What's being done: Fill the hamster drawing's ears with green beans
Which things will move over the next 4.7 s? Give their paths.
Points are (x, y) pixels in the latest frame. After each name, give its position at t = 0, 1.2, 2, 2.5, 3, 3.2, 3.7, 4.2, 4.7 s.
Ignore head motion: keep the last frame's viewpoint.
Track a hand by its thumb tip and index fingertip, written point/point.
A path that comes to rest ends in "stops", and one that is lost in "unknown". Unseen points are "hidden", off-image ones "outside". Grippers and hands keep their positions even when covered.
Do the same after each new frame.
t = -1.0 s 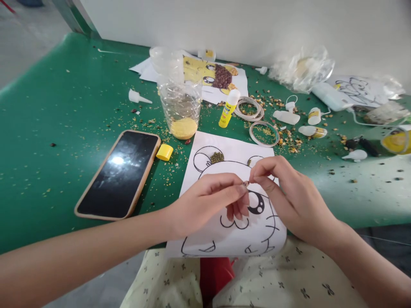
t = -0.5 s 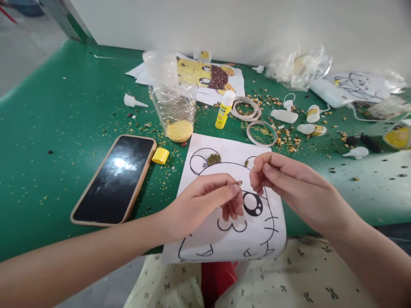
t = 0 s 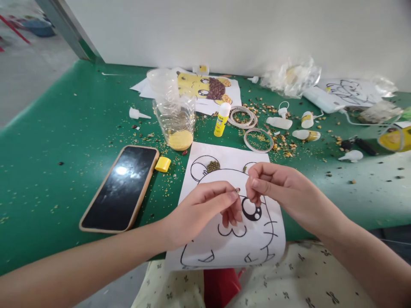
small tape piece with green bean: (238, 190) (239, 198) (244, 203) (241, 202) (241, 201) (239, 200) (238, 197) (238, 191) (239, 191)
left hand: (238, 192)/(241, 215) (239, 198)/(243, 220) (246, 208)/(248, 232) (243, 208)/(245, 234) (243, 204)/(246, 230) (243, 202)/(243, 227) (240, 197)/(241, 222) (240, 195)/(242, 213) (240, 196)/(242, 215)
right hand: (248, 180)/(254, 188) (251, 195)/(244, 201) (257, 198)/(250, 210) (259, 203)/(244, 213) (259, 199)/(246, 207) (257, 202)/(243, 208) (251, 197)/(246, 206) (251, 175)/(249, 186) (245, 186)/(250, 190)

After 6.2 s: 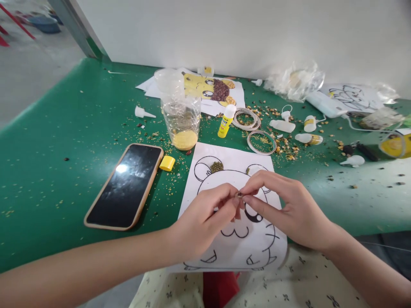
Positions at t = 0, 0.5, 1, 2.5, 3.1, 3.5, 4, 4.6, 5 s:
small tape piece with green bean: (239, 195) (241, 196) (242, 202) (241, 203) (241, 204) (240, 196) (240, 198) (242, 203) (243, 204)
left hand: (237, 198)/(243, 214) (239, 199)/(242, 220) (239, 203)/(241, 225) (238, 208)/(243, 230) (238, 208)/(239, 229) (237, 201)/(238, 221) (237, 197)/(244, 219) (238, 199)/(238, 224) (235, 209)/(234, 229)
right hand: (250, 198)/(245, 198) (248, 197)/(244, 200) (247, 204)/(247, 206) (255, 206)/(241, 213) (251, 204)/(247, 216) (248, 200)/(251, 205) (251, 199)/(239, 200) (250, 206)/(246, 207) (255, 213)/(245, 218)

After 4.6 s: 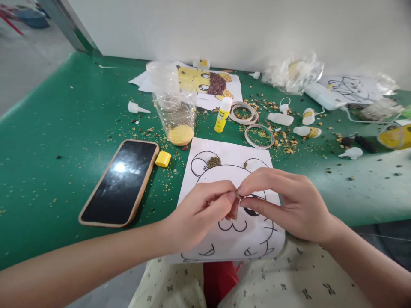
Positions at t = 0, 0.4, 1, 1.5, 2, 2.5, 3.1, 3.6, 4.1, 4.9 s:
left hand: (234, 193)/(234, 217) (231, 203)/(229, 222) (233, 202)/(232, 221) (234, 206)/(230, 223) (233, 206)/(230, 223) (234, 204)/(237, 225) (238, 201)/(239, 224) (238, 195)/(242, 218) (236, 207)/(236, 224) (231, 209)/(232, 224)
right hand: (246, 199)/(241, 200) (251, 206)/(241, 212) (250, 204)/(250, 210) (250, 209)/(245, 217) (249, 207)/(244, 218) (246, 208)/(243, 214) (249, 204)/(247, 210) (251, 200)/(250, 199) (255, 205)/(249, 212) (256, 202)/(244, 210)

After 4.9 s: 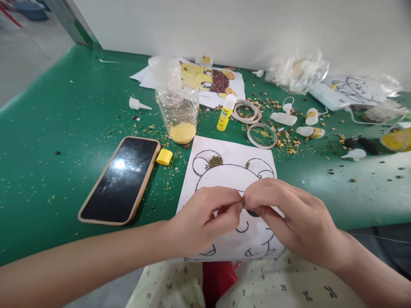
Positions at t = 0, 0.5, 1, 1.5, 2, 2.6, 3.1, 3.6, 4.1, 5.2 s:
left hand: (234, 209)/(235, 224) (233, 209)/(231, 226) (233, 210)/(234, 226) (239, 204)/(233, 227) (239, 203)/(233, 225) (235, 208)/(234, 227) (236, 204)/(234, 226) (235, 207)/(235, 226) (237, 205)/(235, 228) (237, 201)/(237, 224)

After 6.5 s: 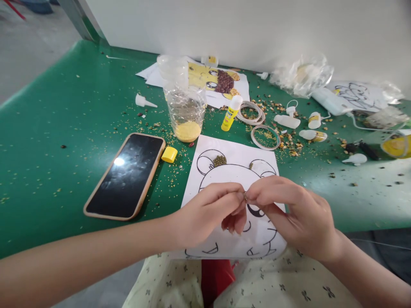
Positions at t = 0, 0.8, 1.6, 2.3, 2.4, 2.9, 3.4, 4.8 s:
small tape piece with green bean: (245, 196) (247, 202) (245, 205) (245, 204) (245, 204) (245, 202) (246, 202) hidden
left hand: (244, 195)/(239, 217) (242, 200)/(233, 213) (242, 204)/(242, 220) (242, 202)/(235, 216) (242, 202)/(235, 216) (239, 202)/(242, 217) (243, 201)/(235, 214) (248, 187)/(239, 190)
right hand: (262, 199)/(256, 205) (259, 206)/(259, 215) (255, 208)/(258, 218) (254, 208)/(258, 218) (255, 208)/(256, 218) (258, 207)/(256, 214) (262, 205)/(255, 215) (277, 163)/(268, 161)

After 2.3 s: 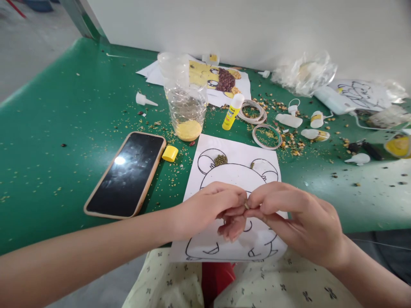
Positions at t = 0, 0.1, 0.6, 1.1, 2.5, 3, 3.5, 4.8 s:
left hand: (243, 202)/(237, 216) (243, 202)/(237, 216) (241, 201)/(243, 217) (244, 200)/(236, 214) (249, 187)/(240, 189) (209, 203)/(206, 198) (201, 194)/(200, 180) unknown
right hand: (255, 208)/(260, 219) (257, 208)/(258, 219) (259, 207)/(258, 214) (264, 205)/(257, 216) (279, 162)/(270, 160) (269, 187)/(264, 184) (248, 182)/(231, 183) (270, 137)/(258, 135)

